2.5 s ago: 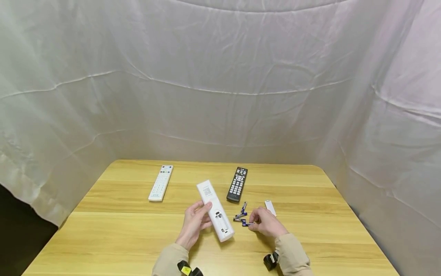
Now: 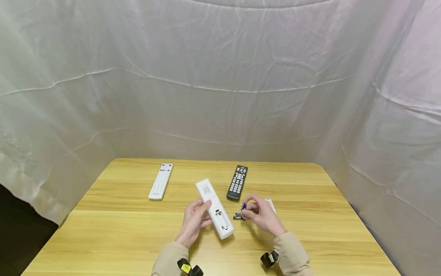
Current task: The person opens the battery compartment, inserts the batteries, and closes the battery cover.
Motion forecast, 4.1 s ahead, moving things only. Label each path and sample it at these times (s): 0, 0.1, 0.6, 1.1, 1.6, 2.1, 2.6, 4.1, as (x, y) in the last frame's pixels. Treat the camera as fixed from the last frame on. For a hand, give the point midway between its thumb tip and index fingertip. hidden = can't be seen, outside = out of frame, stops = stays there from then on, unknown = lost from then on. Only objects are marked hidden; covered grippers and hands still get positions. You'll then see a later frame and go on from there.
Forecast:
blue and silver battery: (243, 209) (242, 208) (228, 212) (222, 218) (221, 220) (221, 222) hidden hidden
right hand: (244, 209) (242, 209) (228, 212) (221, 218) (220, 221) (222, 222) (223, 223) (224, 228)

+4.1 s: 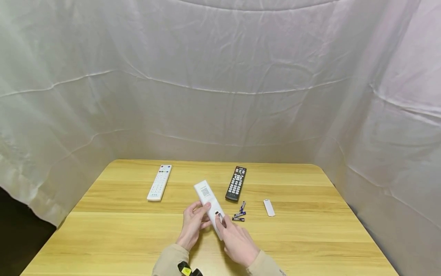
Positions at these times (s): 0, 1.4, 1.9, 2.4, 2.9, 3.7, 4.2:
right hand: (223, 229) (220, 223) (238, 209) (243, 206) (242, 205) (243, 204) (243, 202)

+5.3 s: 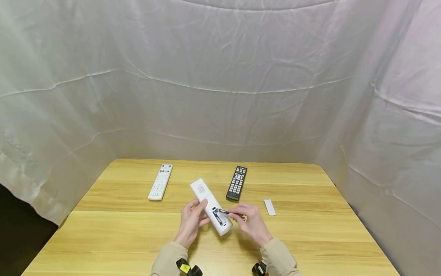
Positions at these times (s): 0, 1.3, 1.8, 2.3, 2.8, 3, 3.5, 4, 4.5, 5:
right hand: (229, 215) (224, 222) (226, 222) (227, 221) (228, 221) (229, 221) (229, 220) (245, 208) (268, 200) (271, 202)

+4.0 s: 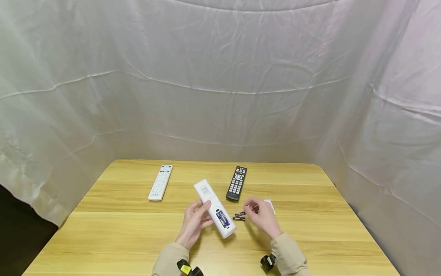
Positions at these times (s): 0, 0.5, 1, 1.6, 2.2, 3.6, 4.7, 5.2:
white battery cover: (271, 205) (271, 205) (268, 203) (267, 203) (266, 203) (245, 205) (225, 214) (224, 217)
right hand: (245, 208) (267, 200) (270, 201) (268, 202) (267, 203) (243, 204) (224, 212) (223, 214)

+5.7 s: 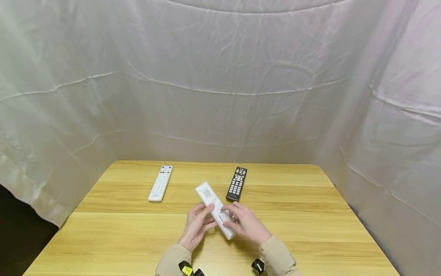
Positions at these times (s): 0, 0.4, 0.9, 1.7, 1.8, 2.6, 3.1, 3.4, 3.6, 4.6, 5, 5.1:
long white remote control: (216, 210) (217, 211) (217, 212) (217, 212) (217, 212) (217, 212) (217, 210) (216, 209) (216, 208) (202, 197) (197, 186) (196, 184)
white battery cover: (225, 219) (227, 221) (226, 222) (226, 222) (226, 222) (226, 222) (226, 220) (226, 218) (226, 217) (209, 207) hidden hidden
left hand: (214, 204) (214, 204) (215, 205) (215, 205) (215, 205) (215, 204) (215, 203) (214, 203) (214, 204) (198, 191) (197, 181) (197, 180)
right hand: (224, 218) (225, 219) (224, 221) (225, 222) (225, 222) (225, 221) (226, 218) (231, 213) (235, 210) (239, 207) (242, 205) (242, 205)

